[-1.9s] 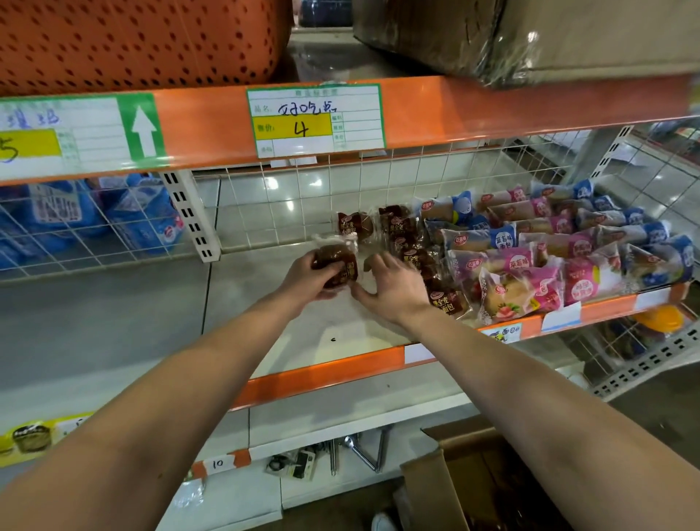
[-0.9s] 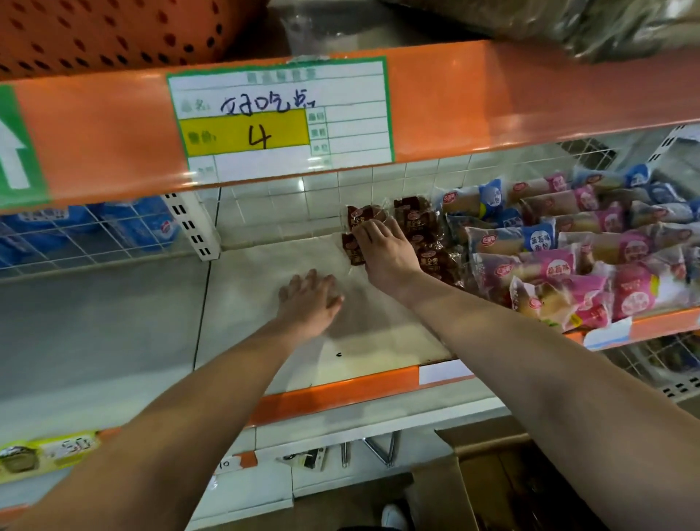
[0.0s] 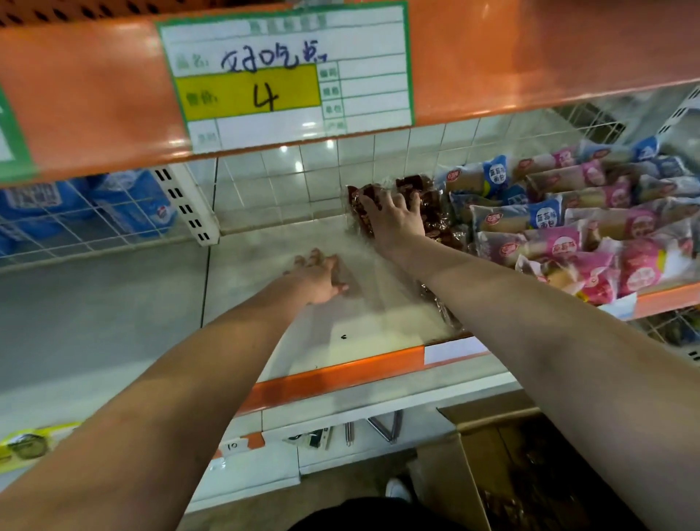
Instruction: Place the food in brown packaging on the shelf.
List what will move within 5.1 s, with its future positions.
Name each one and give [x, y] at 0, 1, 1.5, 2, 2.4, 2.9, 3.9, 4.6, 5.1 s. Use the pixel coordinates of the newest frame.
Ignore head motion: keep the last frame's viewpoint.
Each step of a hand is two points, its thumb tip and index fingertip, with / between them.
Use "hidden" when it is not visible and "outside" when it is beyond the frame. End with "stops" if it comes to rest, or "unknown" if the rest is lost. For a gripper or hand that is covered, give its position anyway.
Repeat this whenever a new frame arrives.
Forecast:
brown wrapped bread packet: hidden hidden hidden hidden hidden [521, 478] [546, 456] [691, 376] [575, 258]
brown wrapped bread packet: hidden hidden hidden hidden hidden [501, 503] [516, 477] [687, 414] [549, 301]
left hand: [346, 284]/[333, 254] [582, 457]/[600, 426] [676, 493]/[686, 463] [568, 515]/[573, 499] [521, 505]/[522, 492] [494, 519]/[502, 491] [513, 480]/[509, 457] [680, 423]/[647, 397] [531, 304]/[511, 263]
right hand: [380, 236]/[363, 188] [669, 448]/[682, 407] outside [623, 518]/[616, 489] [544, 505]/[552, 478] [515, 497]/[532, 474] [540, 470]/[552, 458] outside [589, 278]/[589, 228]

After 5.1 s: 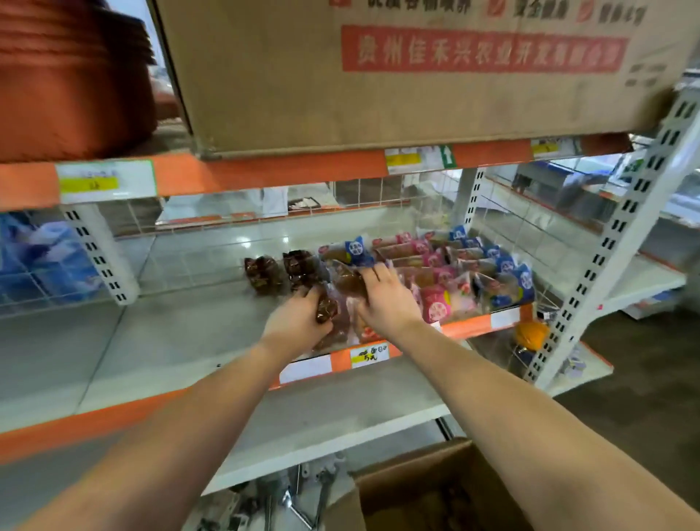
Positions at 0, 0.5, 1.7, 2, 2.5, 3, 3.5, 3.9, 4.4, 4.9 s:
brown wrapped bread packet: [352, 285] [243, 282] [223, 309] [230, 308] [238, 308] [228, 298] [250, 285] [242, 278] stops
brown wrapped bread packet: [326, 308] [211, 302] [200, 322] [196, 327] [186, 319] [186, 319] [192, 317] [199, 312] [175, 323] [177, 329]
left hand: [331, 317]/[323, 293] [221, 311]/[222, 291] [218, 332]/[210, 305] [213, 313]/[210, 304] [247, 327]/[244, 300] [234, 316]/[232, 286] [214, 326]/[206, 294] [219, 331]/[214, 290] [181, 345]/[162, 306] [179, 342]/[169, 310]
right hand: [359, 295]/[360, 267] [261, 300]/[258, 270] [225, 317]/[231, 299] [241, 293]/[243, 276] [264, 307]/[260, 295] [258, 327]/[255, 296] [275, 292]/[262, 268] [249, 311]/[236, 279] [187, 338]/[188, 306] [176, 346]/[191, 307]

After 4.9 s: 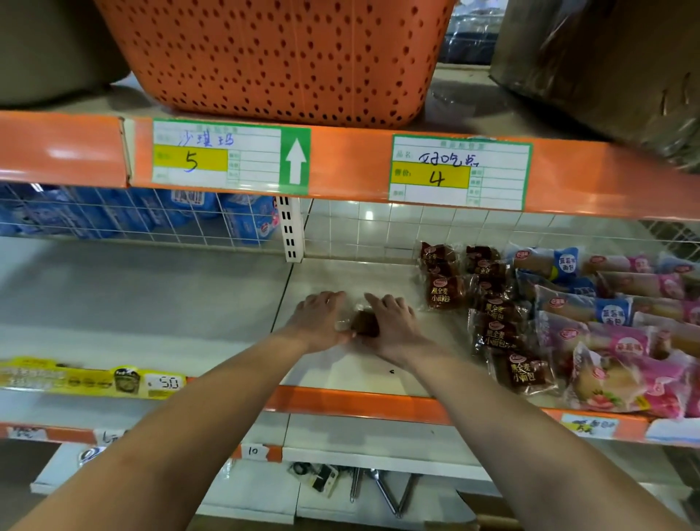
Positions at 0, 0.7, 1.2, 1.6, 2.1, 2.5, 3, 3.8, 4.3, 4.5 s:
brown wrapped bread packet: [363, 323] [397, 311] [408, 315] [413, 311] [419, 308] [442, 311] stops
left hand: [355, 332]/[345, 290] [387, 318]/[386, 299] [393, 320]/[399, 301] [404, 314]/[403, 303] [402, 310]/[400, 296] [399, 317]/[402, 294] [399, 322]/[404, 296] [505, 321]/[513, 292] outside outside
right hand: [351, 335]/[366, 291] [422, 306]/[434, 266] [401, 323]/[405, 323] [405, 328]/[415, 288] [410, 333]/[424, 281] [456, 333]/[446, 288] [458, 330]/[453, 286] [564, 331]/[590, 302] outside outside

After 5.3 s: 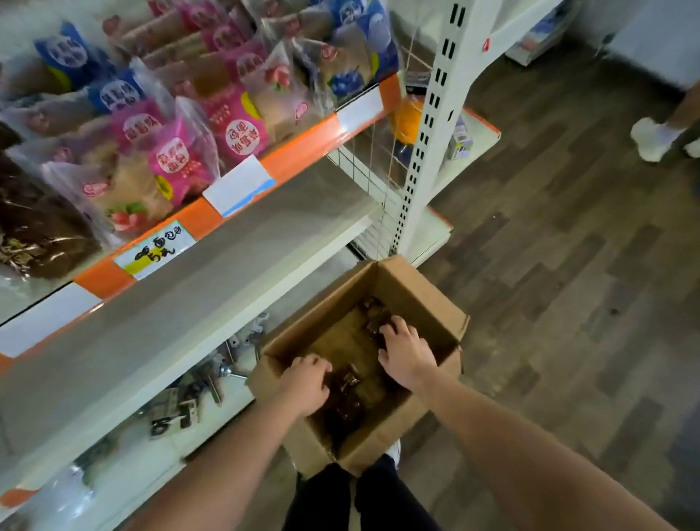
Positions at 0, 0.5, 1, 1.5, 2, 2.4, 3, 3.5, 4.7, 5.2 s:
brown wrapped bread packet: hidden [384, 331] [384, 326] [377, 322] [347, 261] [249, 134] outside outside outside outside
brown wrapped bread packet: [345, 381] [345, 381] [353, 376] [362, 363] [346, 298] [165, 228] outside outside outside outside
left hand: [330, 381]/[335, 362] [351, 376]/[350, 358] [352, 382]/[349, 351] [369, 368]/[354, 339] [363, 293]/[338, 253] [230, 224]/[152, 178] outside outside outside outside
right hand: [379, 345]/[379, 323] [381, 342]/[386, 323] [373, 341]/[386, 316] [366, 336]/[378, 309] [338, 254]/[355, 215] [229, 154]/[239, 58] outside outside outside outside

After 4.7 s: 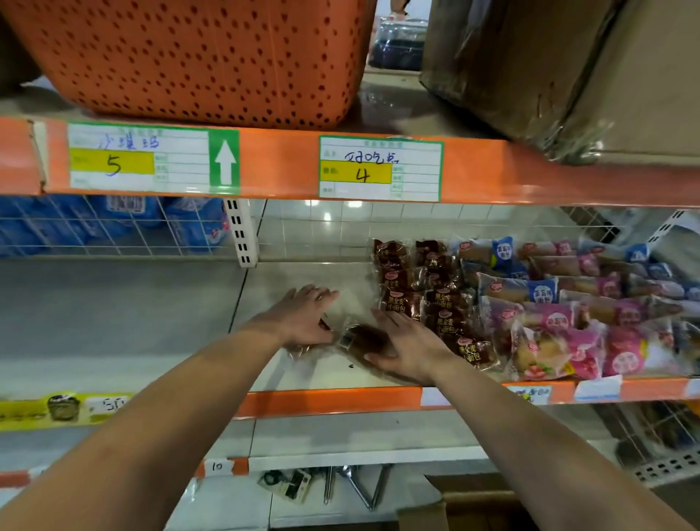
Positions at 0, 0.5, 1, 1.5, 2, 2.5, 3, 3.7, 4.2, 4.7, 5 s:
brown wrapped bread packet: [365, 342] [372, 337] [364, 303] [376, 310] [400, 324] stops
brown wrapped bread packet: [308, 337] [302, 332] [302, 332] [302, 332] [302, 332] [301, 333] [346, 343] [332, 357] [347, 350] [329, 339] [326, 340]
left hand: [340, 336]/[340, 286] [375, 362]/[379, 316] [373, 329]/[365, 283] [363, 322]/[350, 288] [374, 322]/[369, 296] [331, 336]/[318, 295] [346, 364]/[338, 298] [321, 362]/[298, 312] [349, 376]/[344, 313] [332, 363]/[321, 298] [331, 363]/[331, 297]
right hand: [363, 352]/[370, 301] [379, 345]/[383, 303] [349, 336]/[369, 278] [375, 329]/[383, 288] [402, 340]/[404, 301] [420, 331]/[408, 297] [373, 336]/[374, 303] [326, 316]/[348, 298] [353, 334]/[343, 304] [336, 352]/[331, 319] [333, 370]/[326, 321]

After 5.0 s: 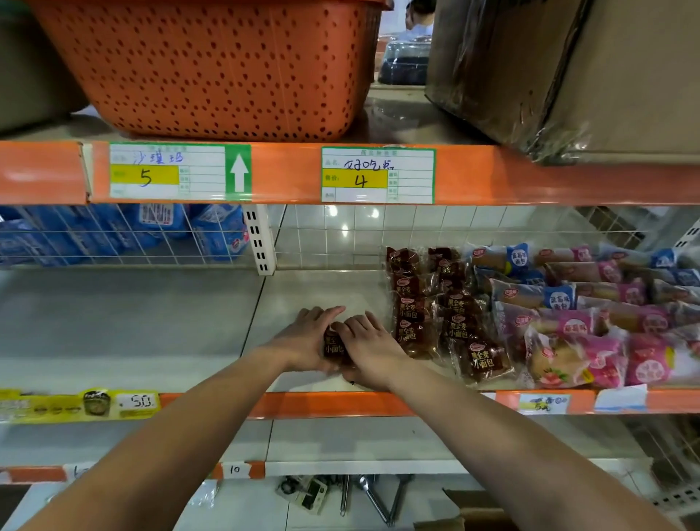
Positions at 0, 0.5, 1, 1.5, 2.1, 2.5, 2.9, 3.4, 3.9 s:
brown wrapped bread packet: [337, 343] [407, 350] [421, 362] [418, 349] [415, 348] [423, 354] stops
left hand: [343, 367]/[343, 302] [400, 377]/[387, 306] [413, 374]/[404, 305] [401, 358]/[407, 300] [400, 365]/[387, 294] [444, 368]/[458, 327] outside/[543, 513] outside outside
right hand: [345, 373]/[339, 326] [409, 384]/[411, 340] [442, 377]/[420, 334] [437, 354]/[427, 315] [425, 377]/[424, 330] [458, 416]/[474, 374] outside outside outside

